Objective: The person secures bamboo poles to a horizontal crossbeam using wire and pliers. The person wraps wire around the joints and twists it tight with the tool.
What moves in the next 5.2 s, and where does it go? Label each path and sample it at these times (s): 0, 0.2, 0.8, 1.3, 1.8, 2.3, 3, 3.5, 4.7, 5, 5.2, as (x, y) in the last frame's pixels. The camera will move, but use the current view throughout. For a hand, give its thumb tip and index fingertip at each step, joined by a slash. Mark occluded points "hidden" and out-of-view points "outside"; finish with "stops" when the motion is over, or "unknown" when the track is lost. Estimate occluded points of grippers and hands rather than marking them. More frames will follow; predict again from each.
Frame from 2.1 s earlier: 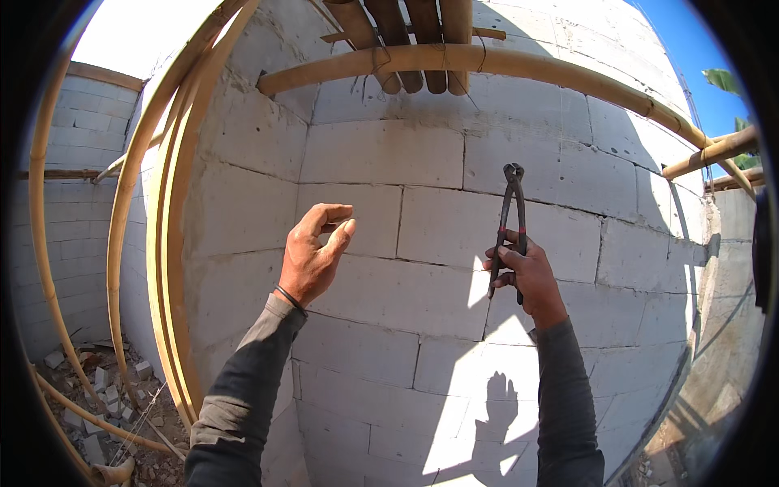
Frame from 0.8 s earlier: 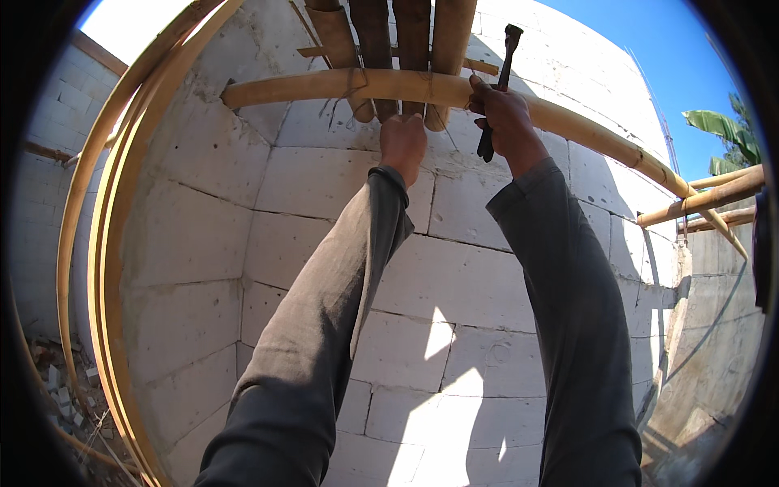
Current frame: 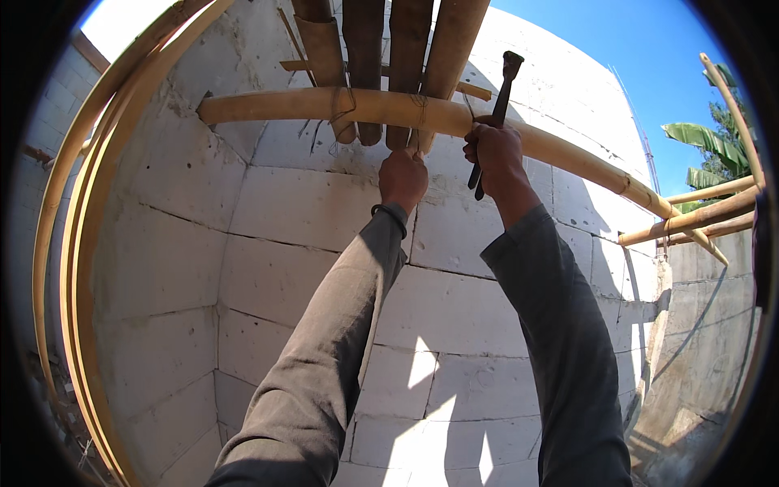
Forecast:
black metal pincer pliers: (495, 122) (485, 139) (479, 130) (481, 134) (483, 136) (496, 165) (517, 198) (497, 219) (489, 127) (481, 138) (476, 141)
thin metal tie wire: (444, 124) (458, 123) (451, 126) (459, 119) (446, 121) (471, 136) (465, 123) (465, 123) (458, 123) stops
left hand: (421, 153)/(414, 157) (433, 147)/(443, 152) (445, 133)/(450, 139) (455, 127)/(459, 134) (453, 127)/(457, 137) (445, 139)/(451, 147) (409, 70)/(399, 78) (350, 73)/(356, 56) (435, 133)/(440, 136) (435, 133)/(438, 136) (441, 129)/(440, 133)
right hand: (477, 124)/(471, 125) (466, 139)/(463, 136) (448, 134)/(452, 138) (457, 146)/(457, 140) (461, 141)/(457, 140) (475, 170)/(476, 159) (504, 196)/(494, 190) (486, 217)/(477, 211) (457, 126)/(466, 129) (451, 142)/(458, 137) (445, 140)/(451, 132)

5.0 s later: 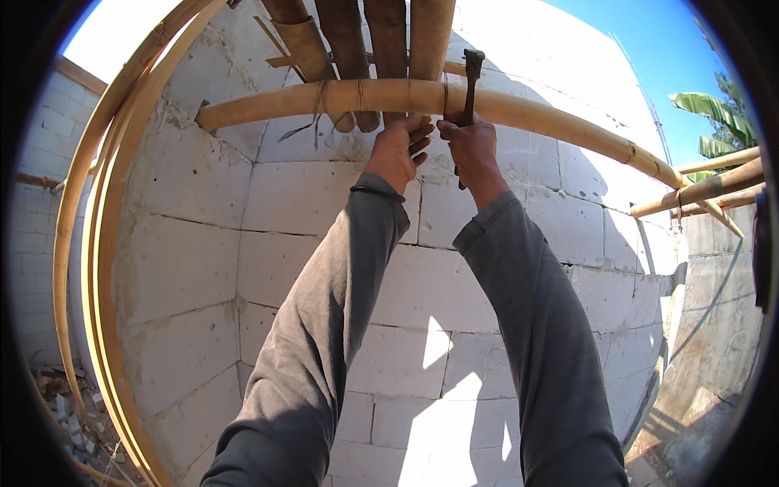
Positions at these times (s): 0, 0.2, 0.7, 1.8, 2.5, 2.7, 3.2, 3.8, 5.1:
black metal pincer pliers: (467, 117) (462, 121) (443, 109) (467, 111) (460, 152) (464, 185) (460, 186) (445, 175) (447, 179)
thin metal tie wire: (444, 101) (439, 101) (412, 98) (445, 99) (438, 103) (430, 102) (431, 99) (434, 99) (439, 97)
left hand: (421, 117)/(424, 119) (426, 112)/(426, 116) (413, 103)/(423, 112) (430, 118)/(427, 119) (429, 115)/(433, 119) (429, 117)/(428, 117) (420, 124)/(417, 124) (427, 128)/(422, 131) (464, 134)/(456, 145)
right hand: (438, 124)/(445, 118) (431, 123)/(436, 114) (429, 121)/(431, 114) (446, 113)/(450, 111) (449, 134)/(438, 145) (454, 171)/(443, 187) (448, 184)/(449, 188) (438, 176)/(441, 177) (438, 193)/(428, 197)

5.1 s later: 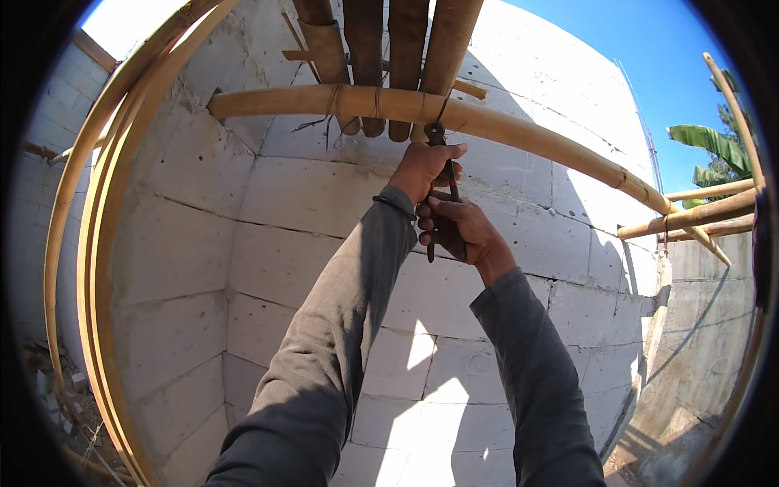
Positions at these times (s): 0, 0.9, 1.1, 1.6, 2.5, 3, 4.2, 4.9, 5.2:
black metal pincer pliers: (443, 189) (444, 185) (448, 186) (448, 179) (479, 151) (451, 187) (466, 162) (454, 176) (478, 159)
left hand: (463, 147)/(454, 157) (457, 143)/(451, 150) (443, 144)/(450, 154) (434, 148)/(450, 155) (467, 142)/(472, 146) (463, 144)/(458, 155) (468, 144)/(462, 154) (469, 150)/(464, 160) (483, 145)/(481, 154)
right hand: (434, 202)/(424, 204) (446, 186)/(443, 197) (453, 185)/(453, 195) (451, 187)/(487, 171) (510, 175)/(501, 154) (444, 206)/(426, 203) (484, 201)/(484, 189) (450, 230)/(485, 179) (497, 196)/(509, 161)

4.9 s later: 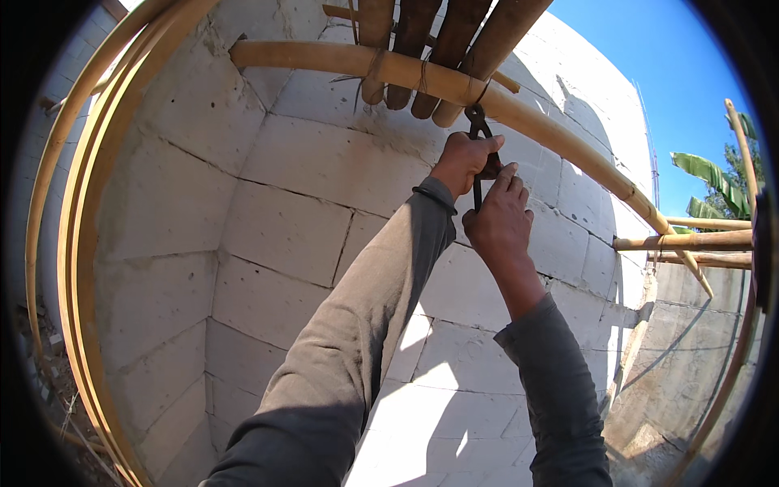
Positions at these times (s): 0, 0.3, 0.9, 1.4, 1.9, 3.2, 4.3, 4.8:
black metal pincer pliers: (484, 161) (508, 149) (516, 139) (488, 170) (497, 164) (486, 167) (516, 139) (497, 163)
left hand: (505, 138)/(496, 147) (518, 136)/(513, 144) (523, 126)/(511, 128) (495, 143)/(483, 152) (493, 145)/(492, 155) (502, 130)/(497, 143) (516, 130)/(522, 137) (500, 139)/(497, 154)
right hand: (473, 214)/(515, 169) (521, 187)/(537, 157) (545, 170)/(540, 152) (474, 193)/(478, 188) (494, 198)/(516, 174) (487, 172)/(467, 187) (552, 168)/(547, 146) (493, 194)/(493, 188)

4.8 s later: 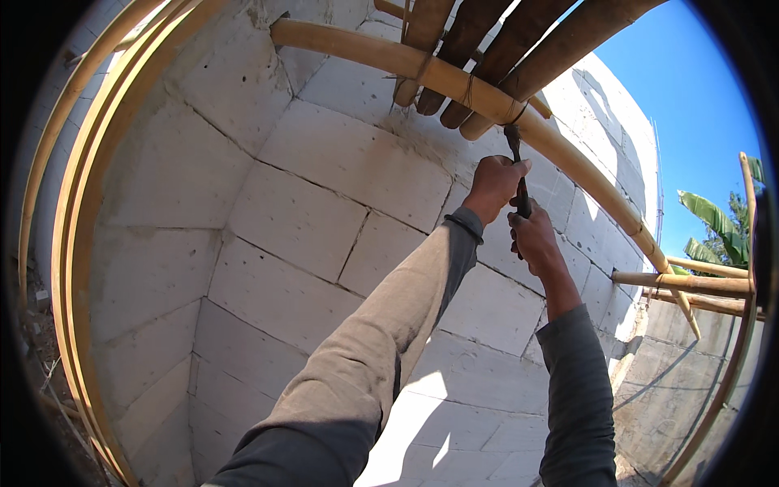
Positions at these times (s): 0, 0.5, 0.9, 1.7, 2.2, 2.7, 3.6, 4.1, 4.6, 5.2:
black metal pincer pliers: (521, 185) (523, 187) (522, 187) (545, 161) (533, 187) (510, 192) (529, 169) (538, 162) (537, 164) (532, 179)
left hand: (528, 163)/(523, 177) (534, 165)/(530, 178) (540, 156)/(536, 175) (561, 151)/(562, 163) (533, 152)/(535, 168) (510, 153)/(510, 172) (520, 141)/(531, 158) (531, 145)/(544, 156) (533, 151)/(541, 161) (529, 161)/(527, 176)
right hand: (512, 214)/(512, 208) (516, 211)/(517, 222) (513, 217)/(559, 181) (569, 206)/(567, 177) (531, 223)/(535, 218) (521, 212)/(507, 209) (529, 221)/(555, 183) (560, 205)/(563, 178) (561, 207)/(557, 178) (516, 207)/(539, 173)

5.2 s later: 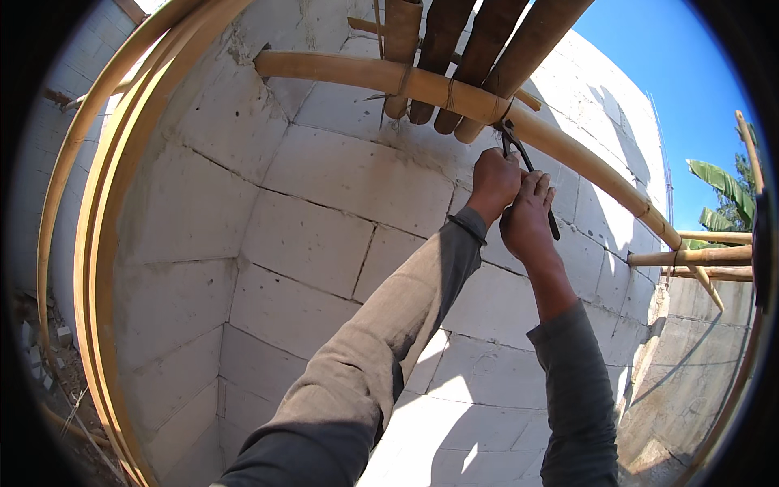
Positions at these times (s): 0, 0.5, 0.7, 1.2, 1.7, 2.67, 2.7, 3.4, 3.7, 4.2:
black metal pincer pliers: (525, 173) (464, 325) (458, 345) (475, 283) (375, 157) (390, 171) (400, 180) (437, 105) (422, 94) (454, 99)
thin metal tie wire: (403, 82) (403, 82) (403, 82) (403, 82) (390, 78) (394, 51) (386, 49) (400, 74) (379, 90) (399, 80)
left hand: (519, 155)/(520, 170) (506, 158)/(480, 174) (429, 59)/(418, 73) (326, 119)/(316, 129) (390, 71)/(362, 76) (357, 55)/(346, 54) (355, 53)/(344, 53) (414, 56)/(413, 52) (394, 61)/(408, 59) (328, 110)/(319, 105)
right hand: (513, 203)/(531, 165) (454, 329)/(464, 311) (452, 337)/(450, 325) (463, 267)/(452, 266) (388, 132)/(381, 133) (402, 147)/(391, 146) (407, 153)/(396, 152) (437, 42)/(422, 64) (403, 43)/(397, 54) (437, 81)/(440, 88)

